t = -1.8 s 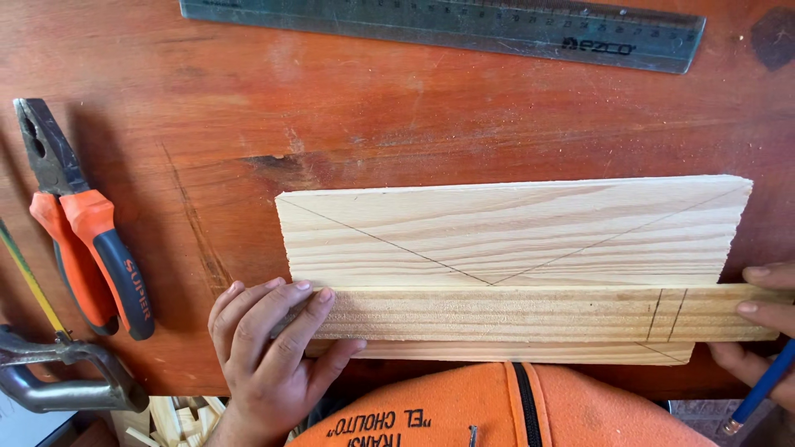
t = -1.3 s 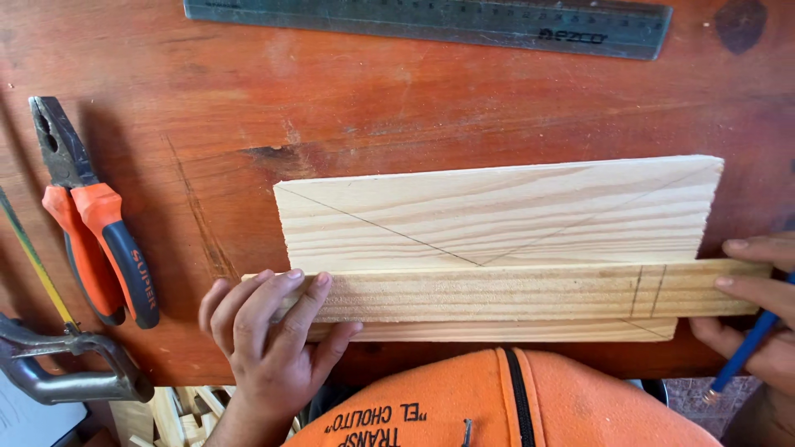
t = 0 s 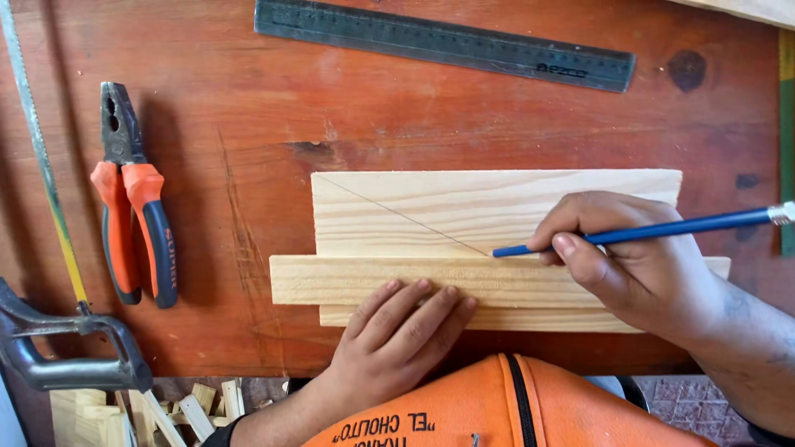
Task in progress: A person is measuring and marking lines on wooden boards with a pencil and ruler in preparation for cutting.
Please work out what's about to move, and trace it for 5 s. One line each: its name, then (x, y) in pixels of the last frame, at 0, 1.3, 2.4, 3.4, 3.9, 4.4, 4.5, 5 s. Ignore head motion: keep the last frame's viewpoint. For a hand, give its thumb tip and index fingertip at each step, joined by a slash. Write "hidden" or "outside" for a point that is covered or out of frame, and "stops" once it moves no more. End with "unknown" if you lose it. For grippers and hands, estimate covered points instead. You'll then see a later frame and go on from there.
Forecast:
blue pencil with eraser: (652, 231) (398, 288) (671, 274) (717, 250) (747, 298) (747, 335) (744, 324) (762, 294)
pine slat with two pencil lines, marked A: (497, 282) (441, 283) (484, 288) (497, 269) (490, 286) (510, 320) (499, 313) (526, 282)
left hand: (453, 325)/(472, 304) (432, 328)/(462, 313) (452, 313)/(466, 303) (309, 375)/(313, 359) (282, 313)/(248, 270) (324, 330)/(304, 329) (325, 328)/(301, 315) (306, 295)/(258, 252)
right hand: (559, 234)/(539, 247) (330, 274)/(335, 278) (595, 264)/(575, 274) (657, 303)/(670, 253) (683, 301)/(708, 251) (645, 330)/(722, 317) (647, 314)/(713, 307) (682, 298)/(731, 262)

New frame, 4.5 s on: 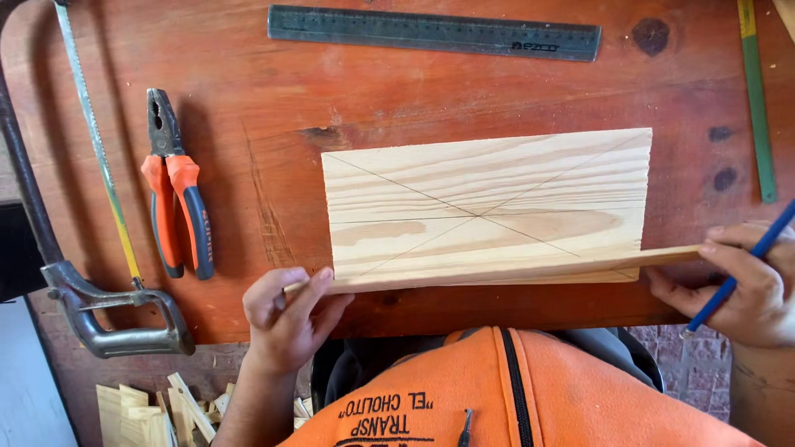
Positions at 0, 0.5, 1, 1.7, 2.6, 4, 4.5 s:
blue pencil with eraser: (743, 267) (752, 231) (755, 182) (778, 187) (770, 189) (765, 174) (741, 100)
pine slat with two pencil lines, marked A: (503, 271) (520, 230) (500, 191) (531, 193) (543, 183) (543, 181) (504, 91)
left hand: (344, 292)/(322, 276) (325, 248)/(283, 208) (285, 202)/(272, 180) (314, 207)/(305, 178) (323, 214)/(323, 172) (325, 222)/(316, 189) (285, 133)/(276, 69)
right hand: (650, 269)/(711, 253) (678, 245)/(719, 203) (697, 196)/(715, 159) (723, 188)/(743, 155) (730, 180)/(747, 139) (722, 181)/(754, 139) (691, 128)/(720, 46)

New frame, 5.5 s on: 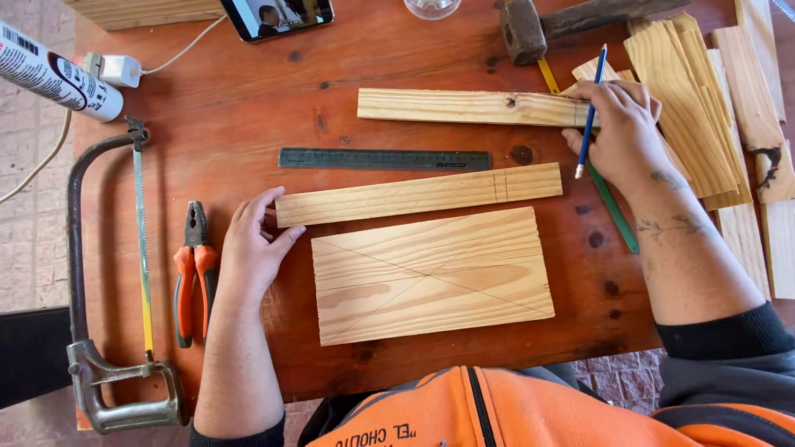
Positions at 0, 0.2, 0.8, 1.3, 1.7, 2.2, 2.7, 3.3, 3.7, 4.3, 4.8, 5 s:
blue pencil with eraser: (591, 112) (597, 107) (576, 117) (491, 217) (492, 229) (530, 260) (500, 278) (545, 282) (532, 352) (571, 319) (540, 185) (548, 185)
pine slat with two pencil lines, marked A: (420, 195) (428, 194) (431, 187) (433, 179) (430, 179) (433, 177) (432, 179) (432, 178) (436, 179) (434, 181) (439, 178) (440, 189)
left hand: (300, 229)/(283, 190) (307, 230)/(290, 193) (310, 232)/(294, 202) (329, 233)/(320, 206) (331, 234)/(329, 229) (332, 237)/(327, 239) (334, 240)/(327, 240) (333, 241)/(326, 241) (335, 240)/(327, 240) (323, 226)/(316, 211) (315, 223)/(296, 188) (315, 228)/(302, 191)
right hand: (567, 141)/(573, 95) (569, 135)/(579, 98) (546, 135)/(555, 98) (435, 226)/(431, 223) (435, 227)/(431, 231) (463, 260)/(453, 253) (438, 269)/(433, 274) (461, 283)/(457, 291) (463, 327)/(457, 334) (482, 299)/(470, 305) (518, 190)/(509, 151) (532, 197)/(536, 159)

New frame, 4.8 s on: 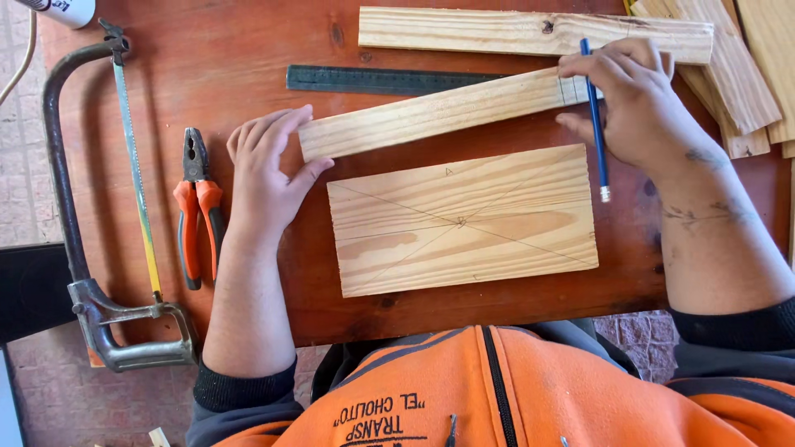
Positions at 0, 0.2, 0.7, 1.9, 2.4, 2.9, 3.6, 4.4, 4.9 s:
blue pencil with eraser: (595, 119) (607, 119) (621, 141) (621, 141) (623, 142) (512, 105) (534, 97) (671, 159) (639, 317)
pine slat with two pencil lines, marked A: (478, 107) (479, 121) (488, 135) (489, 138) (490, 137) (493, 136) (489, 137) (491, 126) (491, 126)
pine slat with dark knot, marked C: (535, 34) (535, 34) (535, 34) (535, 34) (535, 34) (535, 34) (535, 34) (496, 155) (502, 312)
left hand: (331, 157)/(308, 113) (330, 162)/(316, 117) (318, 176)/(329, 134) (326, 176)/(336, 144) (326, 177)/(334, 142) (322, 170)/(335, 153) (322, 170)/(334, 153) (293, 172)/(276, 124) (370, 356)/(342, 305)
right hand: (565, 126)/(563, 75) (584, 134)/(598, 86) (591, 144)/(605, 110) (591, 144)/(607, 107) (593, 145)/(602, 106) (454, 126)/(450, 135) (477, 127)/(471, 139) (627, 172)/(661, 135) (603, 321)/(626, 301)

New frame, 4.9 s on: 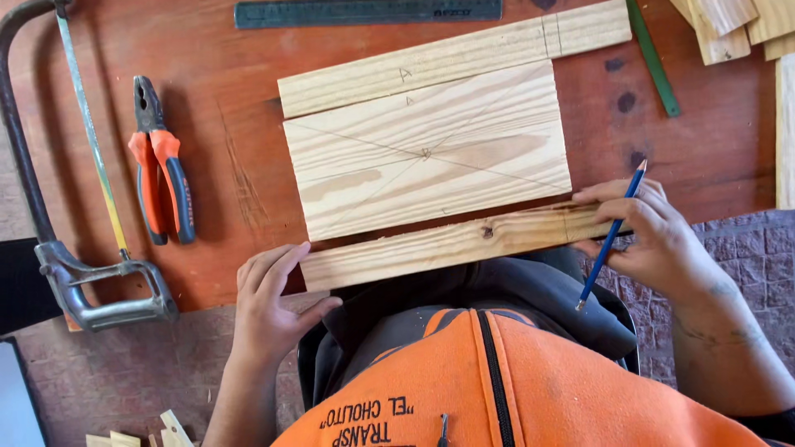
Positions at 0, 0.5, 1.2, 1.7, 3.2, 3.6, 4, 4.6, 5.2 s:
blue pencil with eraser: (611, 236) (619, 230) (622, 223) (624, 224) (634, 139) (505, 158) (499, 162) (647, 163) (695, 75)
pine slat with dark knot, marked C: (470, 242) (476, 236) (479, 228) (479, 229) (462, 173) (463, 172) (465, 171) (480, 141) (452, 55)
left hand: (339, 298)/(306, 247) (331, 283)/(302, 250) (326, 276)/(292, 248) (326, 268)/(306, 250) (302, 230)/(274, 194) (305, 227)/(285, 190) (306, 225)/(285, 189) (319, 171)/(295, 127) (304, 99)/(294, 54)
right hand: (576, 245)/(597, 220) (574, 234)/(608, 215) (572, 225)/(609, 204) (577, 226)/(612, 207) (559, 114)/(524, 116) (427, 161)/(431, 173) (428, 168)/(437, 181) (572, 157)/(591, 116) (647, 17)/(640, 1)

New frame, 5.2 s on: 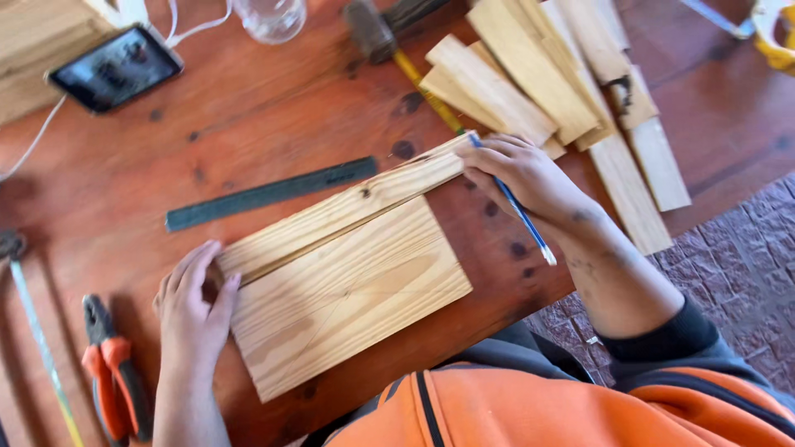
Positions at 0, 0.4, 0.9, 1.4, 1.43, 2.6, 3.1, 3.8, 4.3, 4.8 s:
blue pencil with eraser: (512, 200) (629, 205) (683, 210) (557, 262) (551, 259) (494, 280) (497, 271) (501, 258) (494, 255) (502, 238)
plain pine slat: (609, 155) (600, 120) (578, 93) (423, 246) (425, 244) (382, 302) (344, 302) (382, 301) (385, 301) (403, 305)
left hand: (233, 277)/(218, 246) (332, 247)/(321, 217) (396, 245)/(396, 212) (274, 343)/(231, 310) (269, 349)/(227, 317) (245, 388)/(238, 373) (245, 374)/(237, 364) (256, 379)/(250, 372) (257, 385)/(250, 377) (260, 385)/(244, 373)
right hand: (463, 171)/(456, 159) (616, 185)/(637, 175) (649, 198)/(688, 183) (522, 268)/(534, 244) (521, 265)/(531, 242) (466, 282)/(462, 266) unknown

